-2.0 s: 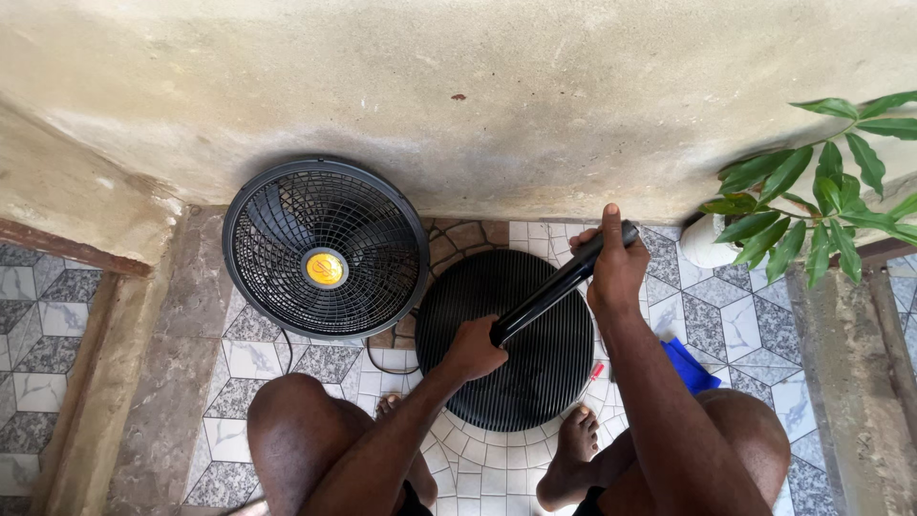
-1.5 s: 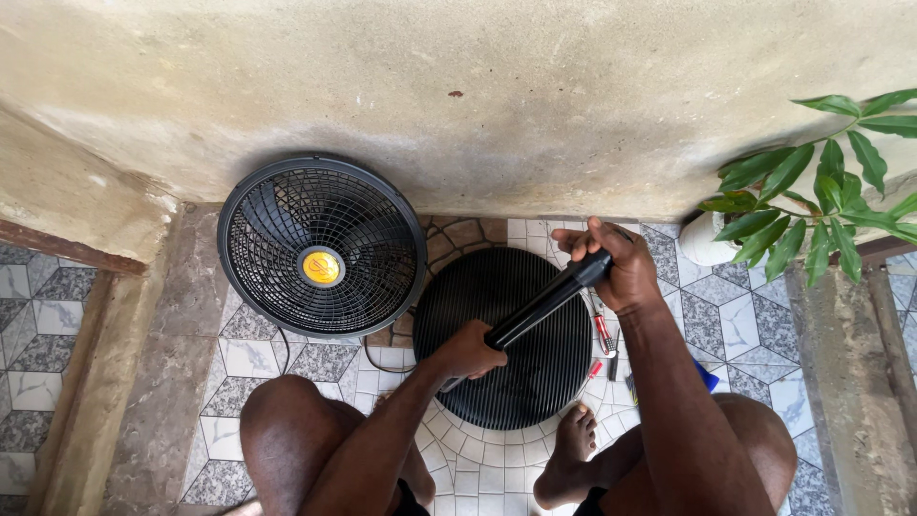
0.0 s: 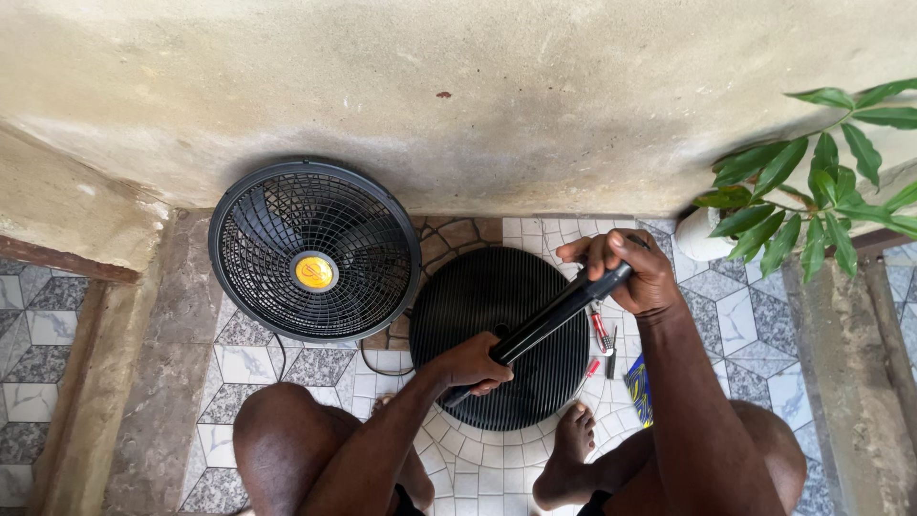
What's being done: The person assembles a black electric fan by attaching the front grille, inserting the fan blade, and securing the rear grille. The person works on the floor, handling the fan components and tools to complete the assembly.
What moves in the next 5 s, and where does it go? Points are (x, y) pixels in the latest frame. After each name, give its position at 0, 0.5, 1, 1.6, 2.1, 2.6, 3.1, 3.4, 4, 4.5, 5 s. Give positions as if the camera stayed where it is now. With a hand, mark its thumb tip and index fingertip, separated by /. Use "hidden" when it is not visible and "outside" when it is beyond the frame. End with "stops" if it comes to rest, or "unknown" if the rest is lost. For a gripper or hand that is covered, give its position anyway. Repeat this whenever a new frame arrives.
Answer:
black fan stand pole: (537, 330) (552, 309) (543, 329) (551, 309) (539, 318) (558, 299) (555, 304) (559, 283) (574, 269) (580, 237) (564, 213)
left hand: (510, 379)/(496, 381) (517, 355)/(511, 357) (505, 384)/(499, 384) (514, 351)/(510, 347) (507, 374)/(496, 373) (513, 345)/(506, 351) (514, 362)/(505, 362) (510, 337)/(505, 332) (525, 318)/(514, 272) (522, 344)/(510, 310) (515, 353)/(507, 323)
right hand: (617, 236)/(609, 266) (614, 223)/(608, 237) (622, 240)/(619, 261) (625, 225)/(618, 238) (621, 233)/(628, 267) (621, 228)/(617, 241) (625, 227)/(618, 247) (546, 277)/(539, 292) (567, 265)/(561, 274) (574, 242)/(571, 251) (558, 219)/(554, 233)

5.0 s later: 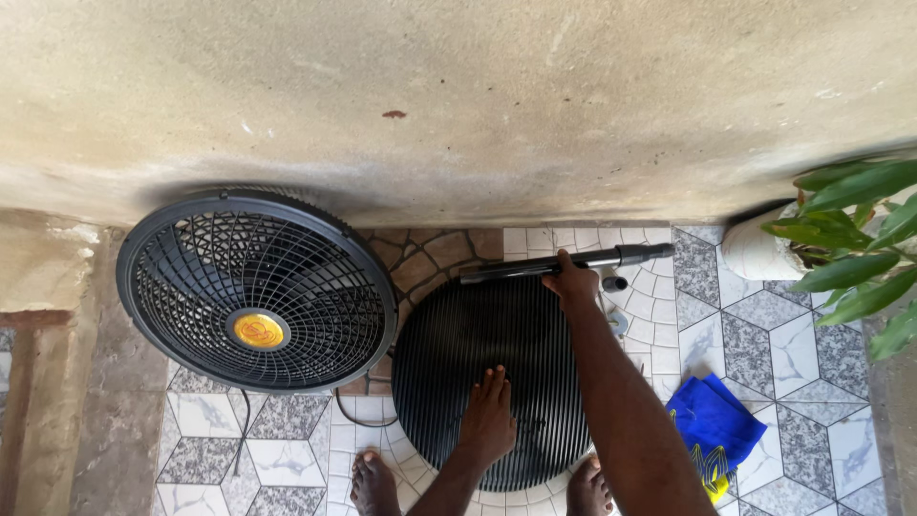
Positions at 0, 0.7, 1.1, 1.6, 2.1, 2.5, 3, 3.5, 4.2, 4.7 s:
black fan stand pole: (567, 262) (549, 270) (544, 270) (546, 260) stops
round black ribbed fan base: (496, 378) (496, 378) (496, 378) (496, 378) (494, 389) (494, 384) (499, 383) (504, 380) (496, 327) (531, 308)
left hand: (514, 419)/(504, 380) (515, 418)/(505, 385) (514, 418)/(504, 387) (483, 364)/(463, 329) (440, 421)/(397, 414) (427, 416)/(399, 423) (418, 413)/(413, 442) (431, 418)/(423, 416) (458, 358)/(438, 341) (502, 354)/(487, 323)
right hand: (561, 251)/(557, 265) (546, 260)/(540, 281) (544, 261)/(538, 281) (548, 282)/(544, 301) (569, 363)/(575, 367) (573, 385)/(599, 389) (571, 383)/(605, 392) (579, 381)/(601, 398) (545, 373)/(551, 372) (550, 342)/(548, 337)

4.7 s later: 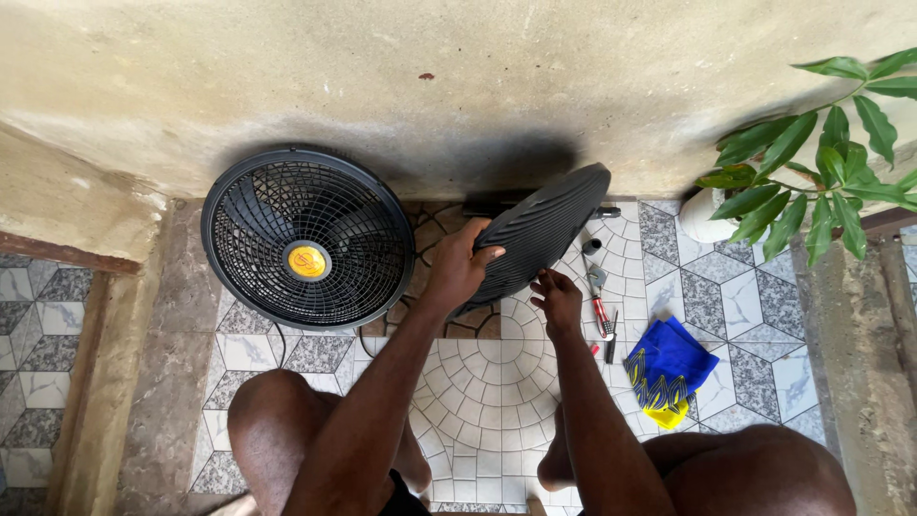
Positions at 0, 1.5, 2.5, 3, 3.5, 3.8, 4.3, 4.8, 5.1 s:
round black ribbed fan base: (527, 238) (536, 168) (538, 167) (532, 162) stops
left hand: (505, 248)/(493, 229) (522, 129)/(532, 97) (523, 166)/(520, 128) (497, 247)/(486, 215) (425, 319)/(404, 301) (370, 285)/(348, 273) (330, 228)/(308, 226) (317, 197)/(293, 180) (310, 210)/(291, 193)
right hand: (542, 270)/(541, 272) (537, 200)/(562, 207) (539, 207)/(561, 214) (529, 217)/(537, 217) (462, 247)/(456, 248) (409, 229)/(407, 231) (375, 187)/(379, 187) (350, 170)/(362, 150) (339, 184)/(345, 158)

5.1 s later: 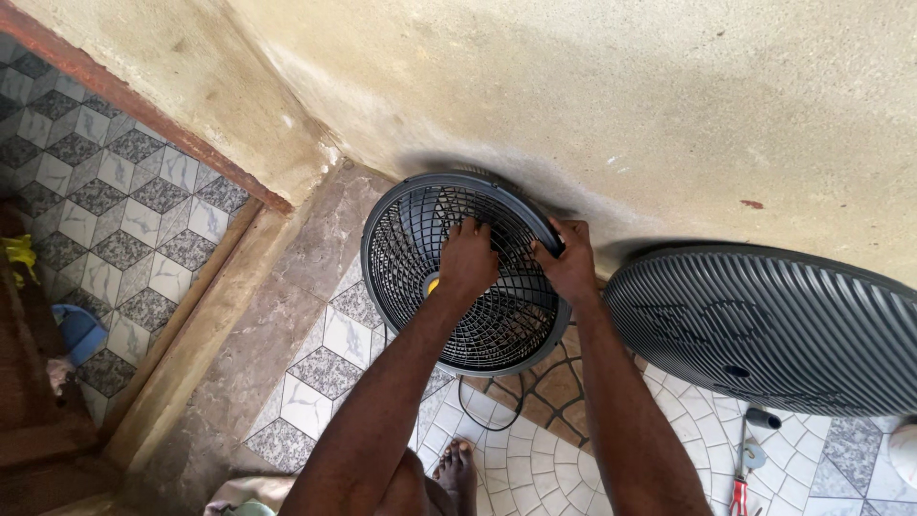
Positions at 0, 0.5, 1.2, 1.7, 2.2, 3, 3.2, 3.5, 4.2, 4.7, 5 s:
black fan head with grille and yellow badge: (467, 274) (467, 298) (520, 388) (548, 420) (578, 441) (597, 472) (601, 476) (623, 471) (626, 485) (626, 498) (631, 507)
left hand: (494, 260)/(483, 233) (490, 272)/(484, 255) (524, 355)/(491, 355) (534, 397)/(527, 381) (566, 401)/(542, 377) (592, 403)/(606, 362) (603, 399)/(610, 367) (635, 408)/(640, 378) (618, 468)/(634, 421) (608, 462)/(629, 414) (609, 459)/(639, 418)
right hand: (534, 245)/(551, 221) (535, 281)/(555, 256) (590, 366)/(612, 349) (621, 408)/(651, 392) (661, 426)/(691, 411) (660, 444)/(689, 433) (666, 450)/(696, 439) (697, 461)/(732, 456) (701, 505)/(731, 504) outside outside

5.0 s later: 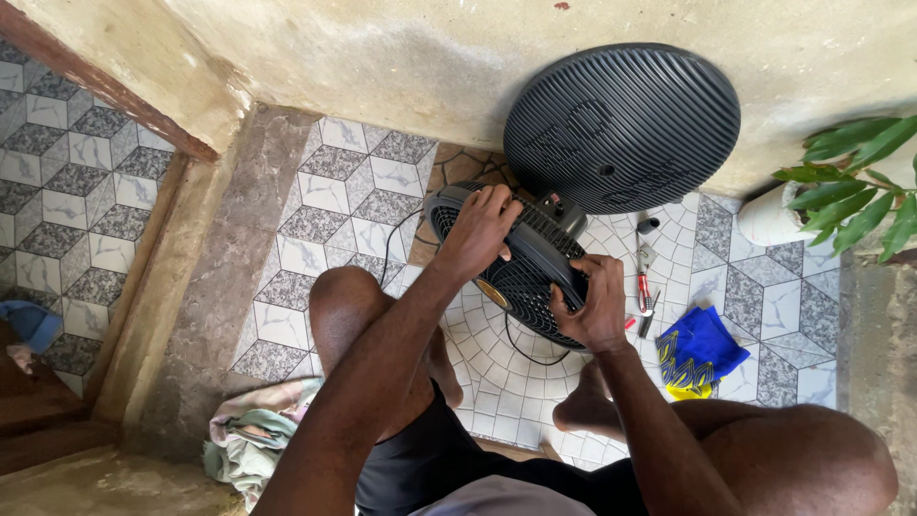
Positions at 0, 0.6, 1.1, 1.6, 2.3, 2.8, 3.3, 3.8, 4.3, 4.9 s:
black fan head with grille and yellow badge: (513, 262) (495, 259) (504, 253) (489, 243) (476, 241) (474, 239) (479, 259) (484, 260) stops
left hand: (507, 255)/(517, 210) (470, 245)/(482, 201) (496, 253)/(477, 229) (472, 231)/(465, 222) (450, 235)/(453, 231) (450, 234)/(454, 235) (464, 248)/(463, 245) (480, 257)/(472, 249) (476, 247)/(472, 252) (481, 256)/(479, 261)
right hand: (558, 287)/(577, 262) (528, 301)/(560, 249) (507, 288)/(550, 248) (469, 279)/(520, 231) (471, 255)/(510, 223) (477, 247)/(510, 219) (492, 249)/(518, 228) (494, 245)/(519, 231) (499, 246)/(525, 226) (496, 256)/(521, 227)

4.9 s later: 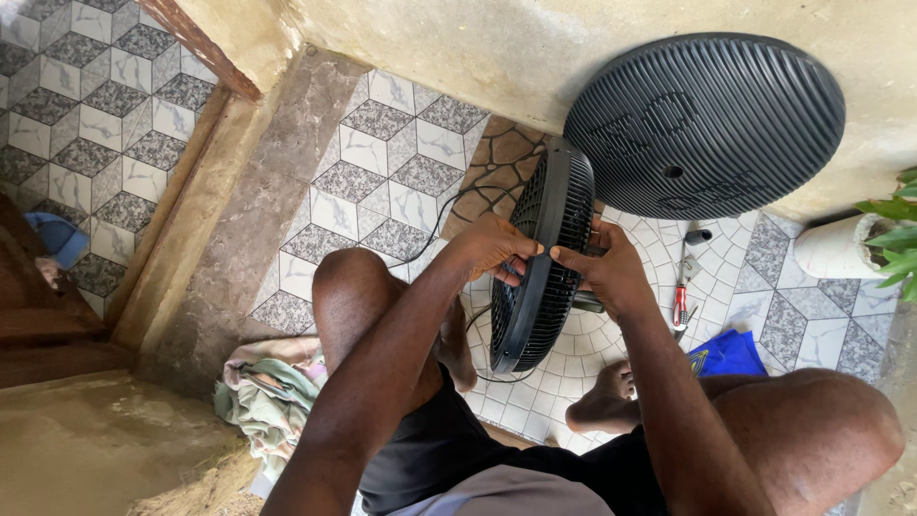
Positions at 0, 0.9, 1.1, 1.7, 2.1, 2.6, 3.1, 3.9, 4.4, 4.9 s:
left hand: (540, 250)/(533, 255) (538, 253)/(529, 260) (538, 253)/(531, 259) (538, 268)/(520, 256) (532, 266)/(515, 255) (533, 271)/(516, 240) (532, 268)/(520, 238) (528, 254)/(523, 241) (520, 258)/(515, 236) (526, 259)/(522, 240)
right hand: (557, 253)/(584, 226) (549, 257)/(578, 225) (547, 255)/(581, 222) (546, 252)/(577, 224) (541, 253)/(573, 223) (538, 251)/(580, 226) (541, 253)/(584, 235) (543, 249)/(585, 238) (545, 253)/(579, 239) (545, 248)/(590, 244)

